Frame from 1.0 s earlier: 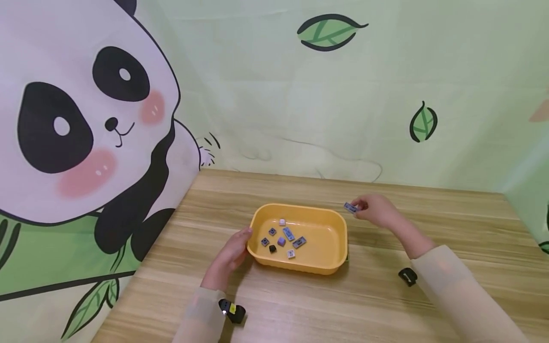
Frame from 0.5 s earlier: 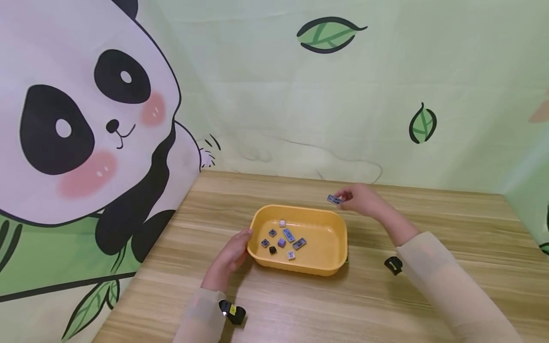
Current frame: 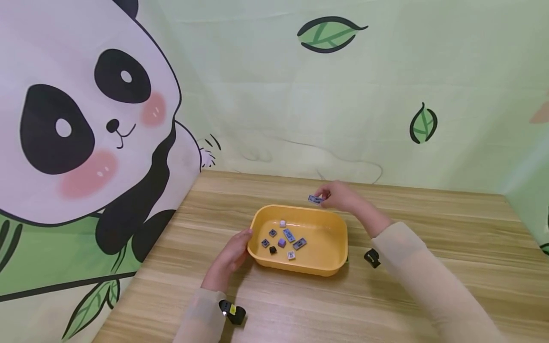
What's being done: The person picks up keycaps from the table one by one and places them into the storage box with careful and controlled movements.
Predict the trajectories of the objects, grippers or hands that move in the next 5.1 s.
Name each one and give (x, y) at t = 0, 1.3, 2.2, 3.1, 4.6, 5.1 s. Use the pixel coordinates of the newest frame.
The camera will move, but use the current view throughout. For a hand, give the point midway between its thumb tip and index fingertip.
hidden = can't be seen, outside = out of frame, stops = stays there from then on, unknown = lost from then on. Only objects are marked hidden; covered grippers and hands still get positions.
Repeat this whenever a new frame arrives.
long blue patterned keycap: (315, 199) (292, 220) (293, 228) (293, 230) stops
right hand: (312, 200) (291, 217) (297, 224) (294, 228) (316, 206) (346, 225)

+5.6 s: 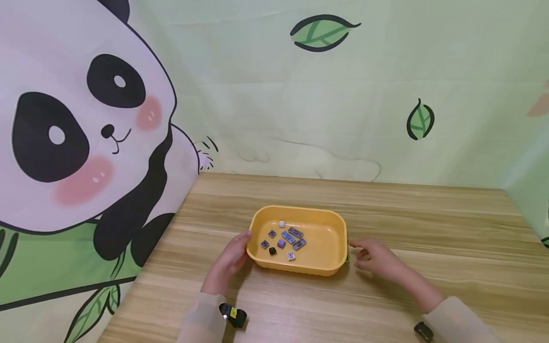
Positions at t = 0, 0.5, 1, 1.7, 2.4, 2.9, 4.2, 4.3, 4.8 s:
small green keycap: (347, 261) hidden hidden (350, 254) (365, 226) (355, 207) (312, 207) (308, 210) (294, 227)
right hand: (342, 248) (336, 252) (337, 253) (338, 251) (354, 225) (345, 207) (306, 207) (302, 210) (290, 224)

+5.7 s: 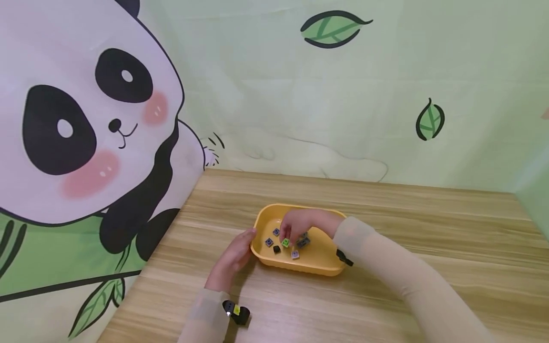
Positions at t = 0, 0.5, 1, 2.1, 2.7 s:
small green keycap: (286, 243) (284, 250) (282, 254) stops
right hand: (284, 238) (281, 245) (280, 248) (285, 217) unknown

